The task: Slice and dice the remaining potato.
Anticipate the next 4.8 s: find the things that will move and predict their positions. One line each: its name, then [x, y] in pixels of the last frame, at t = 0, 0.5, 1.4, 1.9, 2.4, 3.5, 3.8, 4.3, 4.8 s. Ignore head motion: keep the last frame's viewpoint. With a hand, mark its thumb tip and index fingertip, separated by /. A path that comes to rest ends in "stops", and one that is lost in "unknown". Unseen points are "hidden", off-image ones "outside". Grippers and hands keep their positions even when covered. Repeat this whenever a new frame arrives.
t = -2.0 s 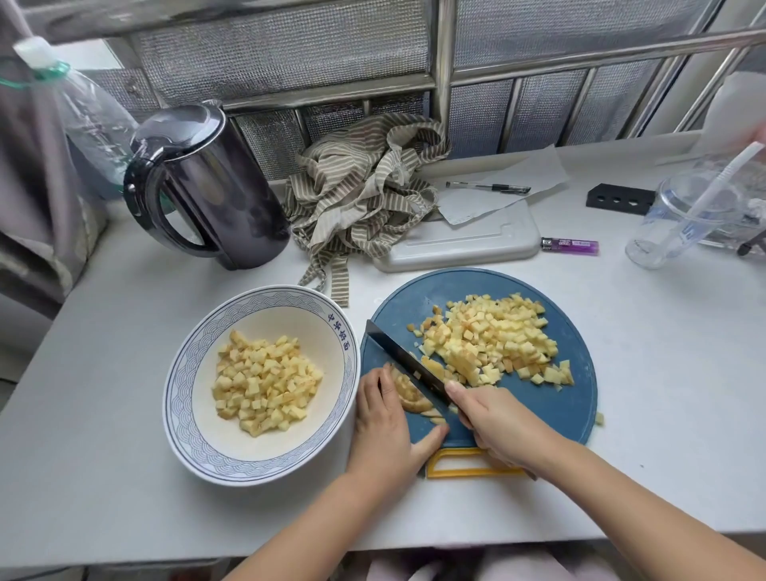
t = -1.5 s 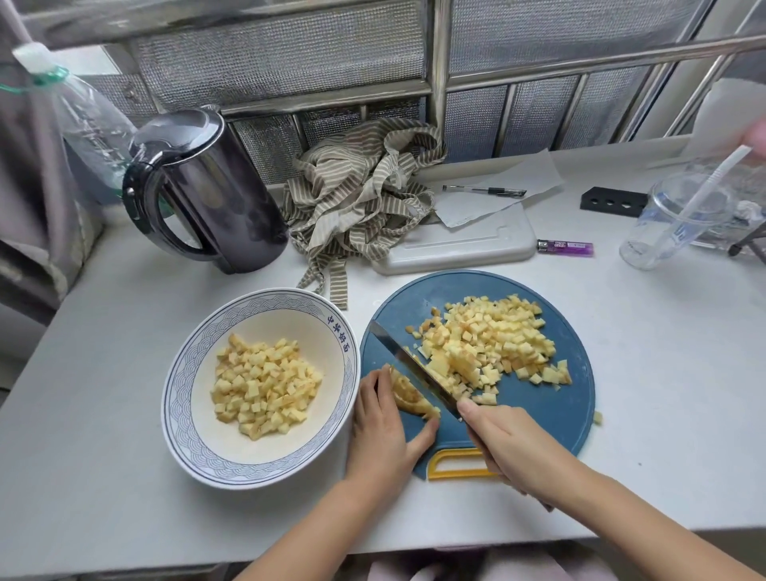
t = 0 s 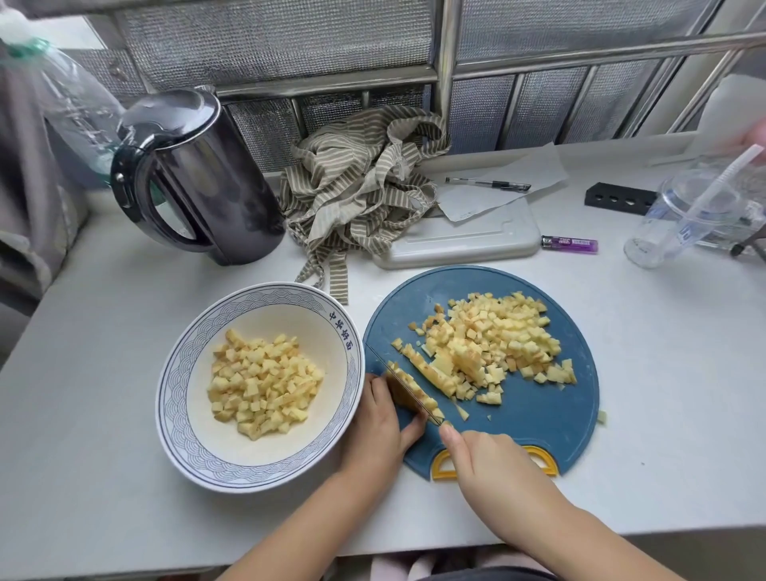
black kitchen knife: [424, 410] [417, 400] [416, 391] [418, 390] [420, 387] [422, 384] [436, 395] [453, 392] [433, 396]
left hand: [422, 410]/[389, 395] [425, 411]/[390, 393] [422, 410]/[388, 389] [427, 415]/[387, 385] [437, 424]/[391, 393] [440, 413]/[384, 369] [439, 413]/[387, 365] [437, 411]/[384, 377] [439, 415]/[382, 375]
right hand: [440, 418]/[462, 470] [433, 409]/[458, 463] [435, 401]/[466, 447] [442, 404]/[470, 453] [444, 398]/[479, 446] [444, 400]/[475, 443] [463, 409]/[493, 457] [478, 407]/[508, 454] [457, 413]/[490, 457]

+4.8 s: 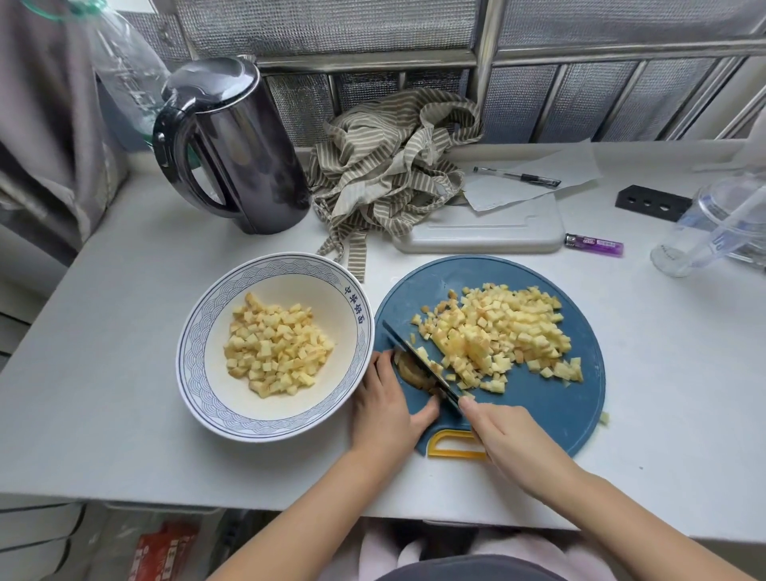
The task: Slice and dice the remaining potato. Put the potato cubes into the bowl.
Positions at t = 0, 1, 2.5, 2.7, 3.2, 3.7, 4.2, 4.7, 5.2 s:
black kitchen knife: [437, 376] [430, 380] [445, 369] [482, 334] [534, 346] [554, 347] [521, 354] [653, 349] [655, 352]
left hand: [441, 395]/[390, 353] [411, 372]/[387, 365] [403, 372]/[396, 369] [431, 363]/[417, 345] [507, 292]/[470, 277] [481, 253]/[480, 249] [602, 376]/[593, 330] [490, 308]/[459, 274] [586, 412]/[580, 389]
right hand: [459, 395]/[487, 440] [452, 390]/[477, 436] [466, 370]/[485, 422] [505, 337]/[519, 393] [559, 327]/[560, 406] [597, 375]/[615, 372] [590, 365]/[595, 347] [655, 370]/[700, 383] [692, 383]/[705, 423]

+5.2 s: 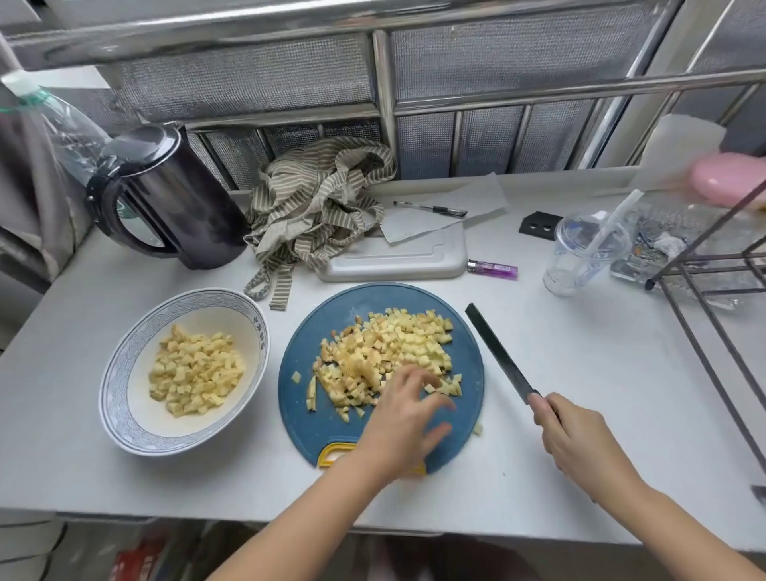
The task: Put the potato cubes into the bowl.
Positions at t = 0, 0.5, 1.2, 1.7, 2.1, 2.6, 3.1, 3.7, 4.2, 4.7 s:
black kitchen knife: [511, 368] [501, 366] [486, 369] [444, 360] [432, 356] [386, 330] [219, 342] [192, 348] [426, 349] [490, 410]
pile of diced potato: [383, 355] [383, 355] [383, 355] [393, 349] [387, 343] [354, 304] [203, 315] [375, 360] stops
left hand: [450, 424]/[447, 403] [481, 424]/[474, 417] [418, 373]/[396, 343] [417, 323]/[383, 306] [415, 316]/[391, 299] [366, 290]/[342, 270] [192, 305]/[180, 289] [167, 316]/[150, 309] [313, 305]/[306, 275] [337, 354]/[311, 332]
right hand: [533, 396]/[551, 431] [524, 393]/[530, 428] [514, 377]/[508, 420] [459, 358]/[466, 399] [445, 367]/[458, 410] [401, 348]/[416, 395] [238, 344]/[258, 387] [216, 348]/[235, 392] [439, 370]/[430, 412] [502, 440]/[485, 479]

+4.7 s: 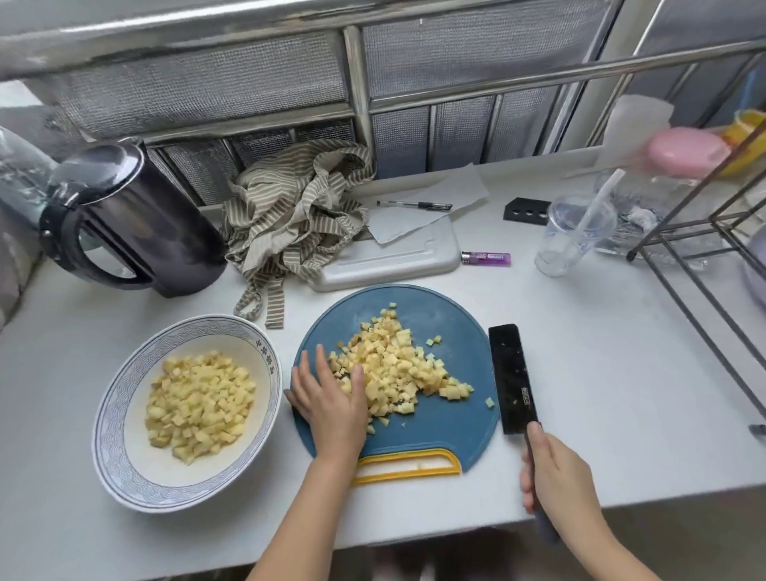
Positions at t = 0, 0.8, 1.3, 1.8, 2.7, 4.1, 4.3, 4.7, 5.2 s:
black kitchen knife: [516, 398] [405, 376] [411, 371] [383, 342] [208, 388] [195, 387] [211, 384] [296, 335] [471, 350]
pile of diced potato: [391, 365] [380, 352] [381, 339] [357, 301] [361, 359] stops
left hand: [356, 366]/[319, 347] [402, 349]/[371, 323] [405, 335]/[390, 313] [371, 300]/[354, 272] [152, 333]/[160, 328] [137, 366]/[133, 363] [146, 344]/[148, 320] [202, 363]/[190, 342] [359, 363]/[330, 347]
right hand: [533, 424]/[522, 465] [412, 395]/[411, 435] [419, 391]/[421, 436] [390, 363]/[397, 409] [230, 394]/[257, 430] [223, 380]/[258, 430] [239, 376]/[270, 424] [326, 342]/[337, 388] [495, 363]/[490, 405]

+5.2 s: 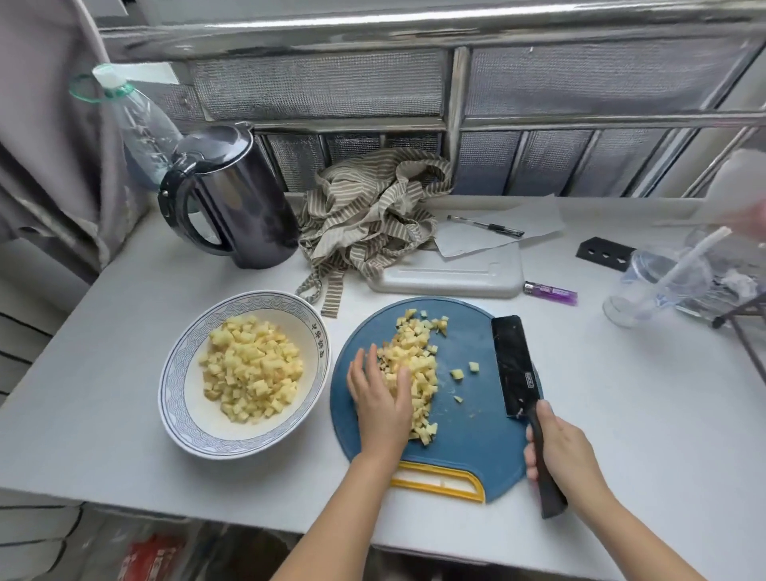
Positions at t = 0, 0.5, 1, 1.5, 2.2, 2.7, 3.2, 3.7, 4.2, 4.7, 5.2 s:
black kitchen knife: [517, 381] [436, 389] [444, 388] [446, 362] [258, 329] [264, 317] [302, 312] [435, 373] [461, 447] [475, 381] [493, 345]
pile of diced potato: [412, 369] [409, 366] [421, 360] [420, 324] [404, 356] stops
left hand: [404, 367]/[377, 345] [426, 362]/[401, 341] [447, 351]/[427, 334] [448, 314]/[429, 298] [223, 318]/[222, 317] [268, 315]/[254, 323] [308, 331]/[286, 325] [295, 343]/[299, 326] [385, 387]/[380, 364] [451, 475]/[428, 485] [437, 475]/[434, 493]
right hand: [541, 400]/[527, 442] [452, 413]/[451, 455] [458, 409]/[457, 454] [459, 379]/[457, 427] [282, 344]/[295, 389] [292, 332]/[298, 377] [324, 323]/[325, 370] [462, 367]/[504, 390] [488, 433]/[530, 441] [509, 384]/[546, 410] [519, 362]/[538, 393]

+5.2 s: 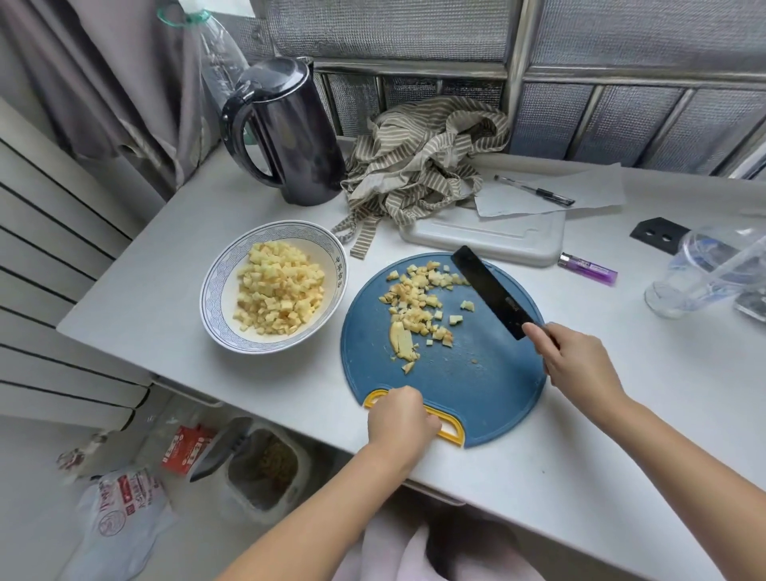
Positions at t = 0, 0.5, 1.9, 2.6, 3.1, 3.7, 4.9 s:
black kitchen knife: [505, 305] [483, 279] [490, 281] [428, 343] [445, 326] [324, 266] [304, 262]
pile of diced potato: [418, 308] [418, 308] [418, 308] [416, 309] [427, 288] [294, 225] [282, 288]
left hand: [423, 413]/[415, 425] [394, 326]/[396, 331] [391, 294]/[388, 282] [419, 297]/[409, 285] [447, 287]/[433, 267] [306, 221]/[296, 207] [259, 207]/[267, 191]
right hand: [527, 326]/[541, 360] [501, 287]/[524, 293] [511, 291]/[531, 294] [438, 352]/[439, 391] [454, 341]/[450, 383] [336, 270]/[348, 310] [336, 278]/[344, 267]

